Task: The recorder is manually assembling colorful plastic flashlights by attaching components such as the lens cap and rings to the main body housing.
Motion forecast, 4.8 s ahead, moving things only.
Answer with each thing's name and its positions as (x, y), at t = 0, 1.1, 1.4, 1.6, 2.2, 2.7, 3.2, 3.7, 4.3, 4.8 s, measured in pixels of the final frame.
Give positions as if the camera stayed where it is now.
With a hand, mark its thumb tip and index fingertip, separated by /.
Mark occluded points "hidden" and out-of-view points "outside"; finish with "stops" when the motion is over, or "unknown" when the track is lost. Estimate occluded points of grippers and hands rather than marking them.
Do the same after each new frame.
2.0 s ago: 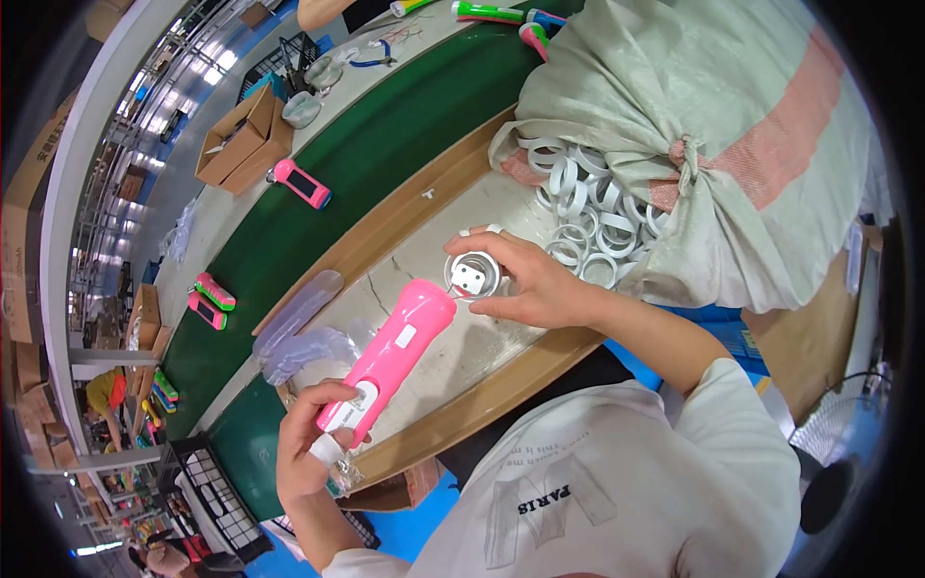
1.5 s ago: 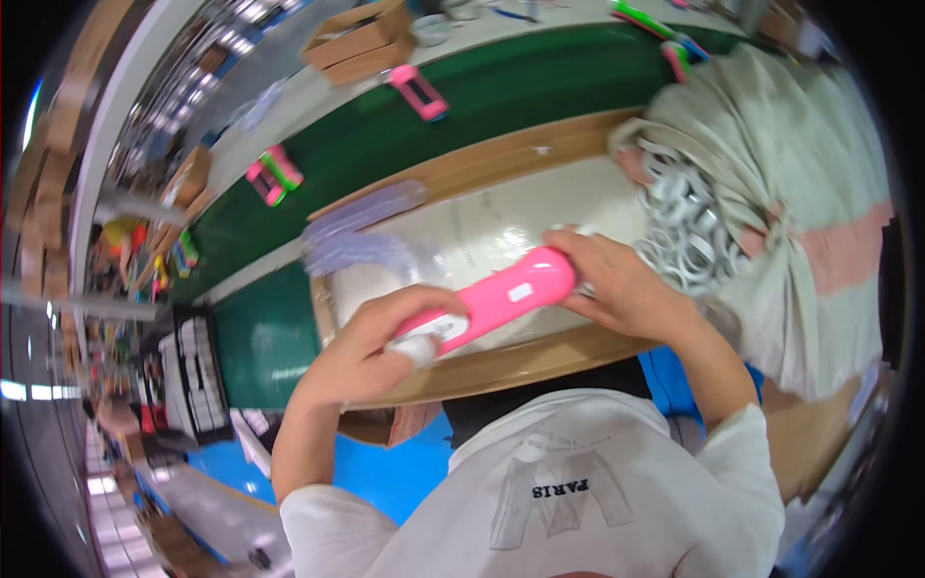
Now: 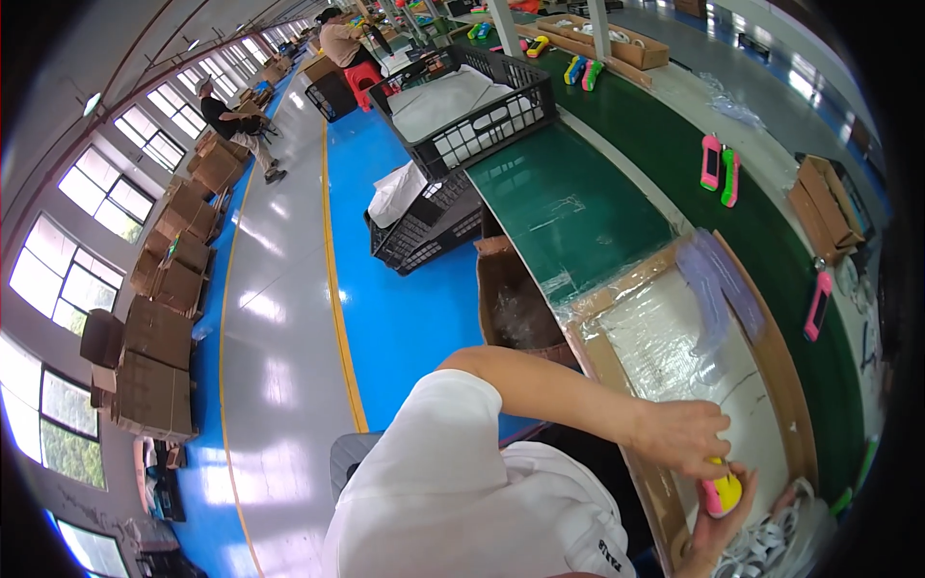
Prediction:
pink and yellow flashlight: (720, 488) (712, 495) (711, 525) (705, 547) (785, 405) (771, 449) (844, 407) stops
white lens ring: hidden (742, 476) (740, 500) (733, 521) (809, 379) (796, 440) (859, 397) stops
white lens ring: hidden hidden hidden hidden (720, 494) (707, 512) (715, 499) (768, 469) (766, 426) (759, 425)
left hand: (692, 474)/(718, 463) (703, 494)/(716, 479) (709, 528)/(706, 533) (689, 553)/(697, 544) (778, 422)/(785, 407) (772, 460)/(771, 453) (805, 416)/(819, 391) (752, 425)/(772, 421) (746, 402)/(769, 401) (729, 324)/(756, 325)
right hand: (758, 476)/(742, 462) (775, 513)/(775, 486) (775, 541)/(779, 517) (760, 558)/(760, 549) (694, 496)/(715, 501) (689, 514)/(703, 516) (698, 499)/(707, 507) (747, 472)/(758, 475) (790, 434)/(768, 432) (777, 420)/(751, 419)

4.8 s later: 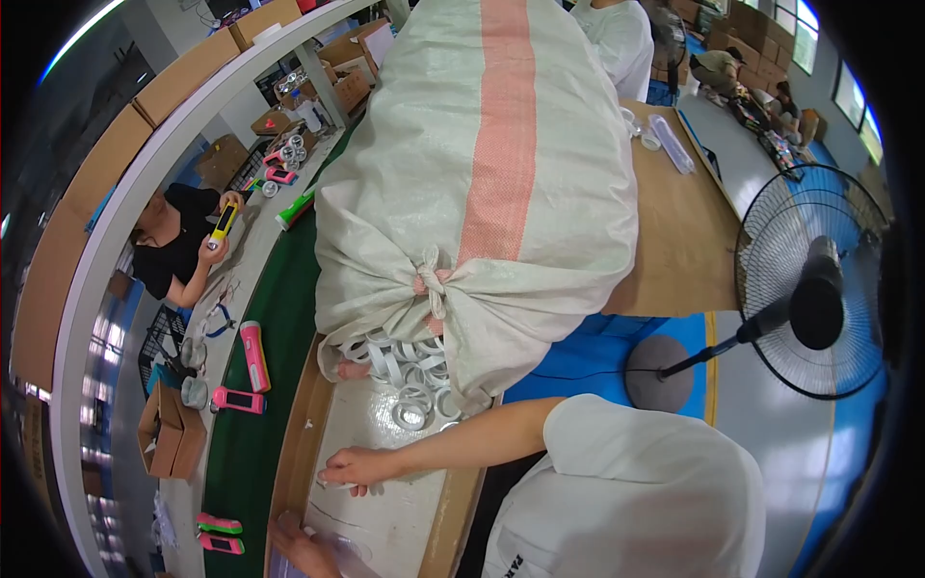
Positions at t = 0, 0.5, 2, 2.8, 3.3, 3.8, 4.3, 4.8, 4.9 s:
pink and blue flashlight: (238, 400) (238, 400) (238, 400) (238, 400) (238, 400) (238, 400) (238, 400) (238, 373) (245, 381)
white lens ring: (337, 478) (341, 474) (336, 467) (345, 480) (353, 478) (349, 476) (339, 459) (327, 438) (331, 429)
clear plastic lens: hidden hidden hidden hidden hidden hidden (338, 459) (326, 438) (331, 428)
left hand: (309, 536)/(289, 512) (297, 534)/(292, 515) (296, 524)/(293, 511) (316, 531)/(305, 518) (330, 526)/(328, 522) (322, 544)/(314, 539) (271, 421)/(259, 408) (270, 380)/(260, 378) (259, 399)/(252, 392)
right hand: (318, 470)/(340, 485) (323, 451)/(345, 474) (323, 441)/(333, 468) (328, 453)/(342, 479) (332, 454)/(342, 481) (330, 453)/(341, 477) (333, 426)/(335, 458) (332, 405)/(321, 436) (334, 400)/(322, 432)

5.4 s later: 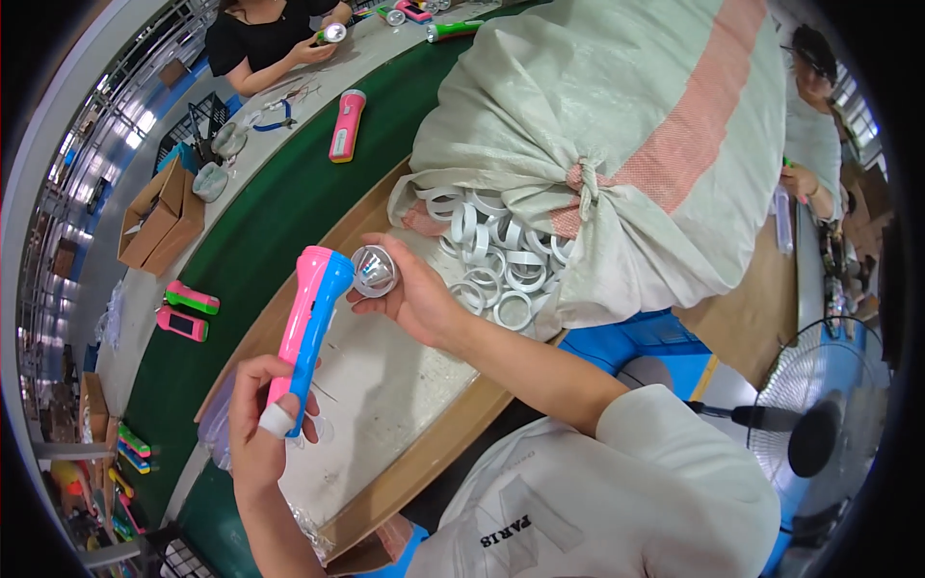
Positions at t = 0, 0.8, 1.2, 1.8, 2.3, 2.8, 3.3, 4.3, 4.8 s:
pink and blue flashlight: (306, 340) (354, 380) (367, 388) (400, 396) (402, 381) (416, 389) (460, 436) (306, 333) (403, 126)
white lens ring: (373, 272) (355, 290) (374, 293) (402, 297) (423, 300) (399, 315) (434, 344) (296, 271) (384, 108)
white lens ring: hidden hidden hidden hidden hidden hidden (457, 330) (471, 307) (465, 304)
left hand: (293, 395)/(283, 367) (351, 431)/(335, 386) (369, 434)/(351, 392) (393, 443)/(391, 411) (400, 430)/(379, 394) (413, 424)/(405, 390) (447, 471)/(464, 437) (280, 331)/(299, 317) (274, 378)/(272, 353)
right hand: (394, 234)/(362, 246) (377, 290)/(364, 290) (386, 333)/(364, 339) (398, 329)/(391, 352) (397, 289)/(380, 329) (395, 327)/(371, 315) (411, 366)/(411, 375) (476, 326)/(482, 299) (475, 332)/(480, 310)

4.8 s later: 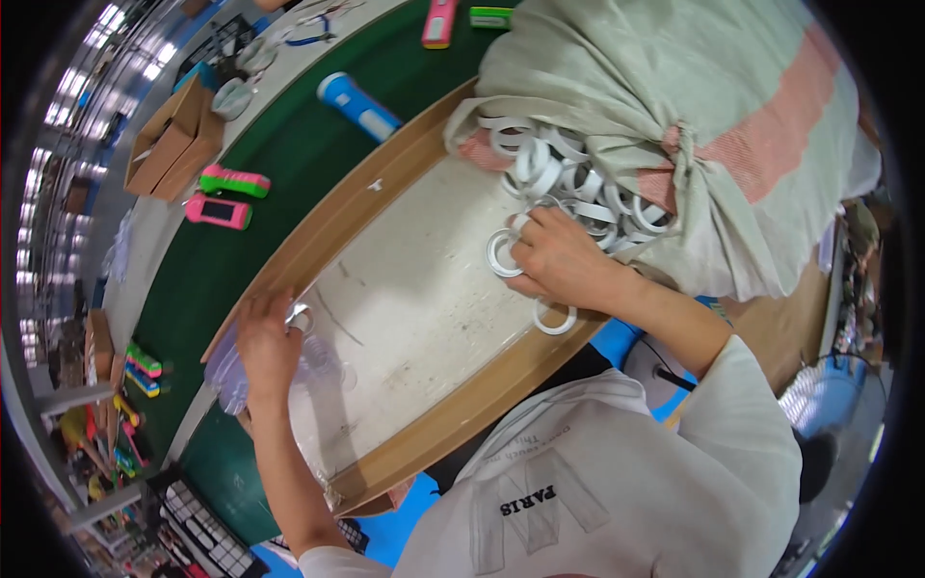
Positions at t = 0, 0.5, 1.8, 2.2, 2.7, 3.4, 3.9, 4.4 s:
pink and green flashlight: (234, 182) (234, 182) (234, 182) (249, 160) (301, 287) (332, 276) (365, 338) (449, 337)
white lens ring: (507, 253) (396, 240) (424, 203) (410, 218) (410, 205) (422, 224) (443, 266) hidden
clear plastic lens: hidden hidden (422, 199) (408, 217) (410, 205) (423, 223) hidden hidden
left hand: (283, 323)/(282, 295) (291, 334)/(291, 321) (329, 151)/(313, 126) (263, 181)/(252, 174) (288, 354)/(272, 346) (304, 345)/(283, 296) (334, 397)/(318, 336) (432, 387)/(425, 339)
right hand: (516, 286)/(525, 262) (401, 277)/(389, 241) (423, 234)/(408, 170) (414, 249)/(397, 185) (410, 240)/(405, 157) (412, 262)/(400, 208) (453, 322)/(422, 261) (469, 246)/(446, 260)

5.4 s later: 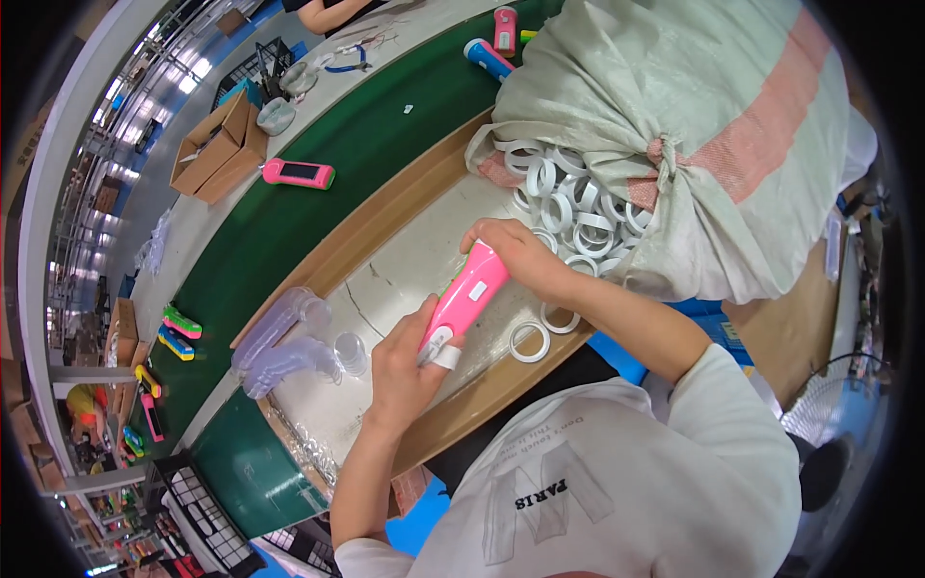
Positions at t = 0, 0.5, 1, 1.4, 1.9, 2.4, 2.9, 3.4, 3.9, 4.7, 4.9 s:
pink and green flashlight: (462, 301) (517, 299) (567, 323) (594, 311) (688, 300) (588, 198) (553, 222) (585, 201) (545, 200) (552, 181) (559, 208)
white lens ring: hidden (533, 238) (602, 268) (669, 236) (885, 258) (632, 108) (642, 140) (691, 110) (594, 117) (618, 114) (625, 124)
clear plastic lens: hidden hidden hidden hidden (625, 228) (518, 136) (519, 144) (520, 153) (521, 161) hidden hidden
left hand: (458, 340)/(435, 298) (524, 327)/(518, 309) (558, 346)/(543, 314) (553, 336)/(553, 310) (567, 336)/(560, 299) (515, 260)/(532, 239) (485, 253)/(482, 241) (514, 271)/(494, 243) (504, 279)/(486, 238) (482, 253)/(473, 228) (496, 275)/(485, 248)
right hand: (482, 227)/(468, 253) (540, 211)/(520, 205) (573, 243)/(570, 230) (575, 216)/(557, 196) (617, 237)/(605, 215) (540, 110)/(510, 124) (476, 152)/(467, 147) (494, 149)/(485, 141) (513, 166)/(495, 149) (500, 146)/(485, 136) (484, 159)/(473, 149)

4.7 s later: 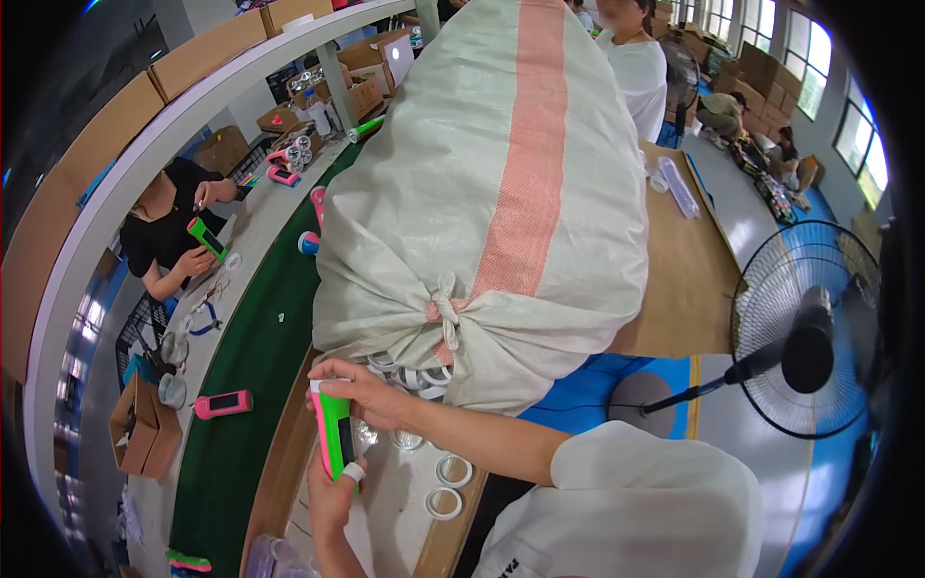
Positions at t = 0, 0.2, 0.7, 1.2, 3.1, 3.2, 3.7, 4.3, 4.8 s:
pink and green flashlight: (335, 433) (348, 452) (359, 460) (260, 357) (273, 333) stops
white lens ring: (328, 384) (328, 401) (333, 414) (242, 323) (259, 304) stops
white lens ring: hidden hidden hidden hidden (379, 466) (389, 471) (405, 460) (333, 470) (319, 466)
left hand: (364, 462)/(348, 446) (384, 472)/(365, 456) (392, 489)/(373, 464) (294, 406)/(255, 389) (366, 492)/(345, 472) (357, 500)/(337, 482) (364, 489)/(339, 470) (355, 520)/(332, 503) (241, 507)/(231, 492)
right hand: (323, 384)/(313, 376) (318, 401)/(310, 391) (326, 418)/(305, 410) (357, 332)/(361, 268) (413, 520)/(408, 488) (433, 515)/(408, 492) (420, 491)/(415, 475) (320, 465)/(322, 470) (308, 432)/(314, 463)

